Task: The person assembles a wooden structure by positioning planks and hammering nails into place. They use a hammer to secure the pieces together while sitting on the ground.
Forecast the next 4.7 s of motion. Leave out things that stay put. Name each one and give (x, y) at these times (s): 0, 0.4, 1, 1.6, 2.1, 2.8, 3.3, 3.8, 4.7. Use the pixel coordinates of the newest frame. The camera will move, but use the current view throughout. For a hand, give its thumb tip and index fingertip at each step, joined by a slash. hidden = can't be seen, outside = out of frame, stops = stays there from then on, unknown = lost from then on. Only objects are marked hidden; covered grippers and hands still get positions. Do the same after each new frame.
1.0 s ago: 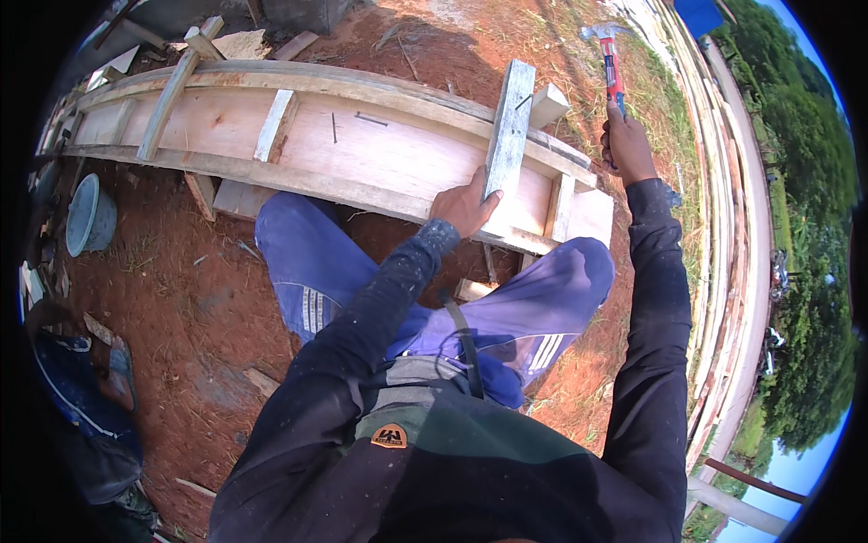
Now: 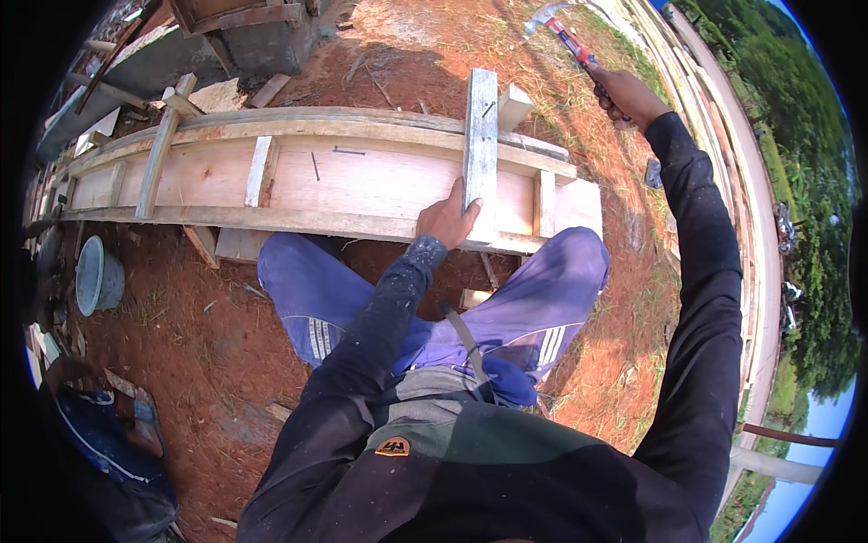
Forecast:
claw hammer with red and blue handle: (579, 53) (559, 82) (720, 123) (723, 163) (724, 92) (649, 71) (546, 188) (547, 200) (523, 201)
left hand: (479, 203)/(460, 178) (478, 204)/(459, 179) (474, 203)/(456, 179) (480, 205)/(462, 178) (480, 203)/(462, 178) (489, 207)/(468, 182) (492, 211)/(469, 197) (491, 221)/(469, 209) (488, 225)/(461, 210)
right hand: (588, 68)/(601, 98) (559, 128)/(567, 146) (647, 131)/(621, 130) (641, 141)/(618, 135) (678, 102)/(646, 106) (629, 94)/(606, 112) (543, 215)/(534, 235) (523, 233)/(530, 237) (504, 233)/(506, 239)

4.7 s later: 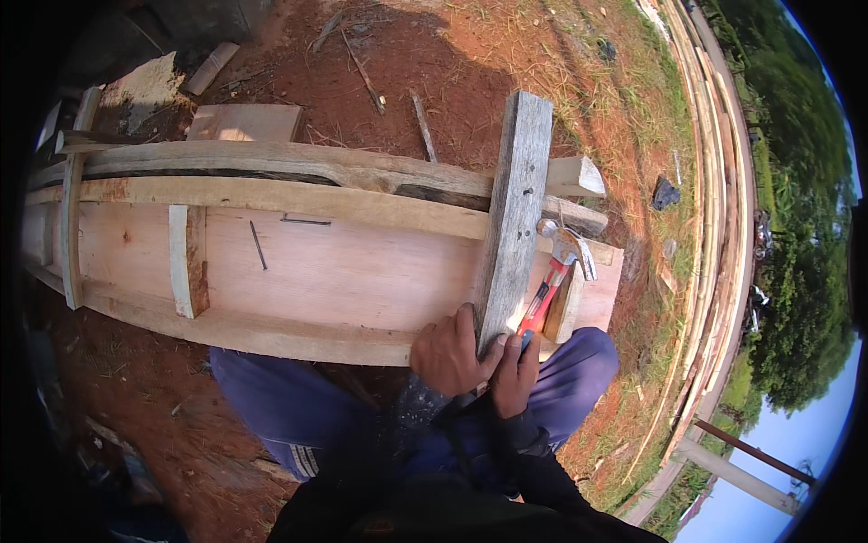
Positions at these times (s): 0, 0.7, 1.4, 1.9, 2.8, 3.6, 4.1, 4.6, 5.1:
claw hammer with red and blue handle: (545, 293) (593, 199) (569, 174) (562, 168) (570, 201) (550, 176) (557, 172) (565, 195) (581, 201)
left hand: (502, 339)/(468, 308) (503, 313)/(471, 297) (501, 310)/(469, 294) (504, 320)/(468, 274) (483, 341)/(439, 293) (472, 296)/(442, 257) (449, 278)/(430, 251) (435, 303)/(440, 291) (422, 338)/(430, 325)
right hand: (518, 340)/(516, 337) (642, 190)/(643, 175) (610, 169)/(639, 128) (589, 184)/(635, 121) (595, 209)/(643, 168) (569, 184)/(616, 165) (557, 176)/(603, 153) (579, 206)/(637, 167) (670, 85)/(678, 85)

